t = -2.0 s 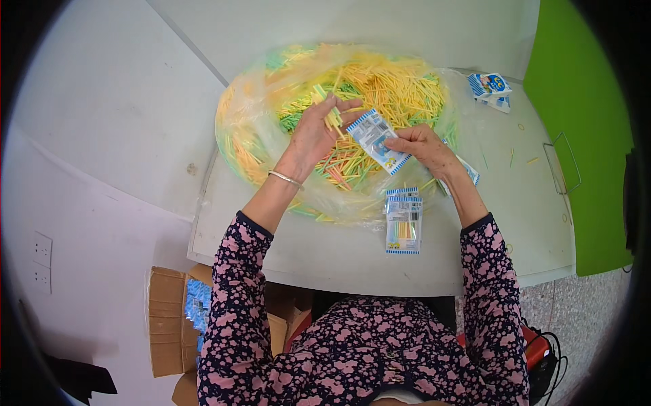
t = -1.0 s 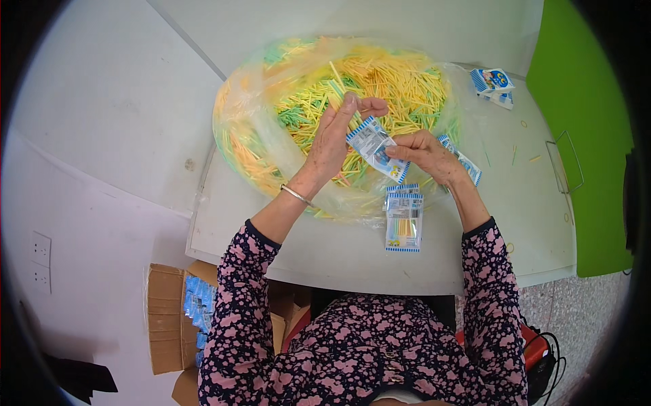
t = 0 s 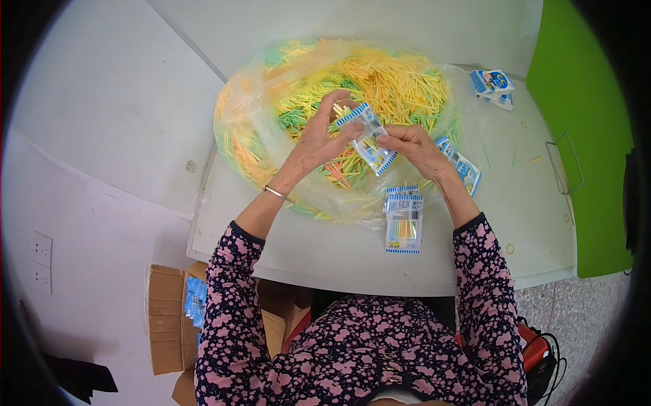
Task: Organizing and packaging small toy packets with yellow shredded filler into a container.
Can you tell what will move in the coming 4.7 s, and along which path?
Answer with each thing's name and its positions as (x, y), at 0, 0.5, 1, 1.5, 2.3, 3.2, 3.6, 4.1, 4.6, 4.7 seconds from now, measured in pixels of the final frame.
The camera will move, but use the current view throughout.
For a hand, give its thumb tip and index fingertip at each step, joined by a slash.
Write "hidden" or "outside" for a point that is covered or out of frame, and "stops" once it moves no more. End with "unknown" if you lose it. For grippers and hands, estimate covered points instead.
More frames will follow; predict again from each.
blue and white plastic packet: (367, 139) (370, 140) (396, 164) (401, 222) stops
blue and white plastic packet: (461, 167) (461, 167) (459, 166) (458, 165) (422, 166) (437, 154) (431, 157) (431, 152) (407, 152) (404, 153)
bunch of pink, yellow and green sticks: hidden hidden hidden hidden hidden hidden hidden (330, 110) (339, 120) (343, 121)
left hand: (360, 124)/(356, 102) (372, 130)/(372, 109) (398, 161)/(399, 146) (403, 200)/(412, 177) (412, 158)/(409, 149) (342, 144)/(340, 129) (339, 140)/(336, 133) (339, 120)/(331, 118) (336, 107)/(342, 111) (342, 107)/(349, 111)
right hand: (380, 143)/(374, 147) (374, 152)/(369, 147) (412, 164)/(408, 161) (459, 163)/(465, 156) (430, 176)/(430, 174) (443, 154)/(440, 162) (439, 157)/(435, 163) (436, 153)/(435, 162) (409, 152)/(403, 154) (407, 152)/(401, 154)

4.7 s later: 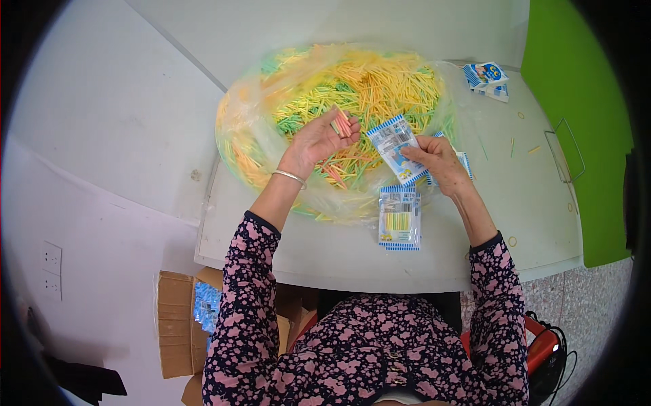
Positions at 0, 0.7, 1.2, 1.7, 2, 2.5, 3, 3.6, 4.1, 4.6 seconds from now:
blue and white plastic packet: (398, 150) (394, 160) (398, 166) (390, 158) (393, 154) (425, 143) (415, 149) (394, 164) (393, 166) (400, 166)
bunch of pink, yellow and green sticks: (341, 124) (359, 107) (373, 124) hidden hidden hidden hidden hidden hidden hidden
few pink sticks: hidden hidden hidden hidden hidden hidden hidden (366, 103) (374, 109) (396, 133)
left hand: (339, 111)/(346, 114) (369, 94)/(378, 108) (383, 120)/(391, 130) (379, 135)/(382, 130) (389, 146)/(390, 124) (351, 147)/(352, 141) (353, 151)/(352, 148) (372, 95)/(374, 105) (382, 110)/(383, 120) (393, 133)/(396, 129)
right hand: (404, 151)/(399, 153) (401, 161)/(396, 166) (401, 167)/(399, 176) (397, 160)/(393, 168) (397, 160)/(390, 162) (422, 149)/(415, 155) (415, 155)/(408, 161) (396, 173)/(401, 184) (394, 177)/(396, 185) (395, 177)/(392, 180)

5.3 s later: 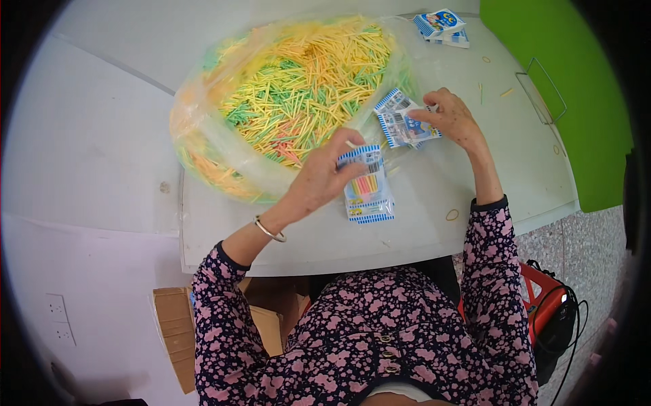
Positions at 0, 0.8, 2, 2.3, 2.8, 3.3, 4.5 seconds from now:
blue and white plastic packet: (418, 126) (385, 112) (380, 134) (391, 109) (385, 114) (383, 116) (335, 129)
left hand: (361, 167)/(357, 145) (368, 107)/(359, 117) (361, 121)/(357, 116) (300, 119)/(293, 109) (304, 129)/(299, 121) (302, 126)/(300, 118) (271, 69)/(292, 74)
right hand: (412, 115)/(423, 105) (399, 97)/(400, 82) (381, 123)/(385, 126) (393, 100)/(402, 112) (389, 102)/(395, 113) (387, 104)/(391, 114) (345, 121)/(348, 132)

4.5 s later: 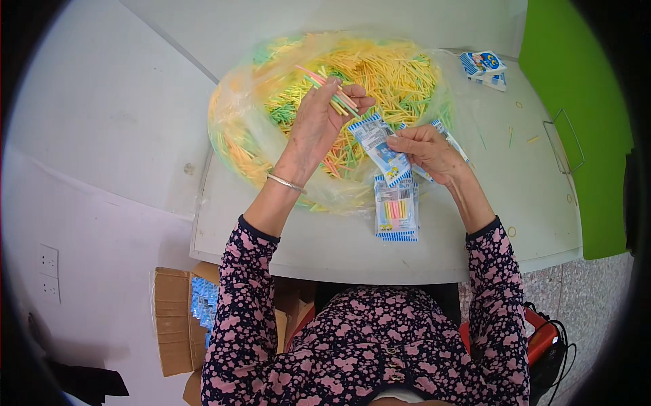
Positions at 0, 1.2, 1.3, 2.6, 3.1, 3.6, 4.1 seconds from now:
blue and white plastic packet: (380, 147) (383, 166) (383, 166) (383, 167) (371, 144) (382, 135) (382, 136)
bunch of pink, green and yellow sticks: (332, 92) (345, 120) (345, 120) (349, 125) hidden hidden hidden
left hand: (332, 77)/(350, 87) (360, 119)/(383, 129) (361, 121)/(383, 130) (367, 129)/(380, 129) (374, 156)/(361, 119) (371, 138)/(373, 108) (385, 129)/(380, 104)
right hand: (390, 141)/(390, 152) (391, 162)/(387, 171) (391, 163)/(388, 171) (391, 164)/(388, 173) (382, 144)/(382, 154) (391, 138)/(383, 143) (391, 146)/(383, 146)

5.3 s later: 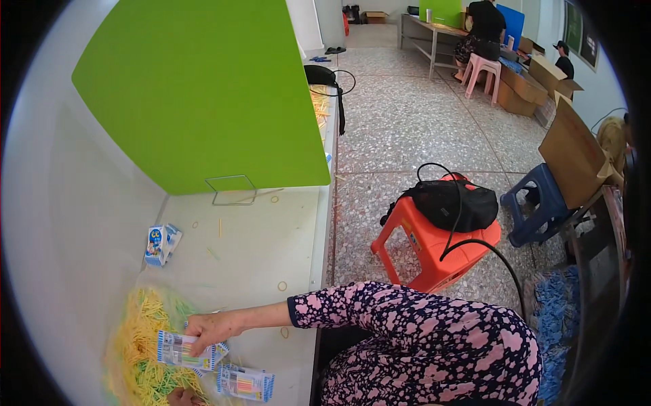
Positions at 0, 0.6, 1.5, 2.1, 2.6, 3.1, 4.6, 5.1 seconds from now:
blue and white plastic packet: (184, 350) (196, 359) (208, 375) (217, 386) (232, 379) stops
blue and white plastic packet: hidden hidden (190, 361) (190, 361) (206, 349) (191, 350) (201, 360) (186, 341)
left hand: (189, 392)/(195, 395) (164, 398)/(172, 404) (172, 385)/(173, 384) (199, 381)/(192, 371) (216, 374)/(206, 368) (185, 357)/(184, 354) (189, 358)/(190, 360) (158, 374)/(152, 369)
right hand: (195, 357)/(195, 356) (208, 355)/(209, 353) (218, 367)/(220, 368) (229, 375)/(227, 375) (211, 341)/(200, 332) (196, 341)/(192, 337) (197, 348)/(199, 348) (191, 334)/(206, 330)

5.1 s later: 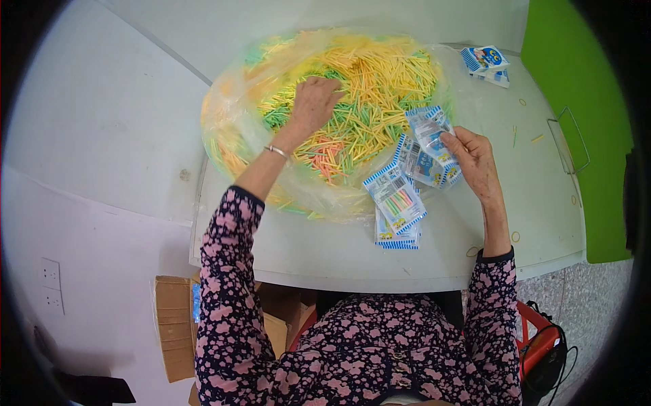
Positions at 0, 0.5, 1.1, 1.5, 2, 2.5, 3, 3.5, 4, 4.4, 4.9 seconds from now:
blue and white plastic packet: (433, 135) (433, 131) (434, 132) (433, 129) (390, 92) (341, 92) (380, 124) (362, 124) (358, 136) (358, 143) (369, 155)
bunch of yellow and green sticks: hidden hidden hidden hidden (329, 121) (342, 149) (312, 90) (310, 89) (289, 88) (305, 93) (333, 104)
left hand: (344, 97)/(344, 89) (337, 94)/(338, 84) (340, 97)/(337, 87) (337, 95)/(334, 91) (342, 115)/(340, 122) (361, 130)/(364, 134) (308, 71)/(321, 80) (311, 71)/(329, 81) (286, 71)/(303, 75) (300, 74)/(326, 84) (337, 95)/(364, 109)
right hand: (441, 139)/(451, 156) (443, 134)/(451, 153) (444, 135)/(442, 148) (441, 134)/(441, 148) (398, 96)/(391, 105) (349, 92)/(340, 95) (386, 125)/(383, 132) (369, 122)/(362, 130) (364, 129)/(365, 135) (367, 142)/(368, 152) (373, 151)/(375, 163)

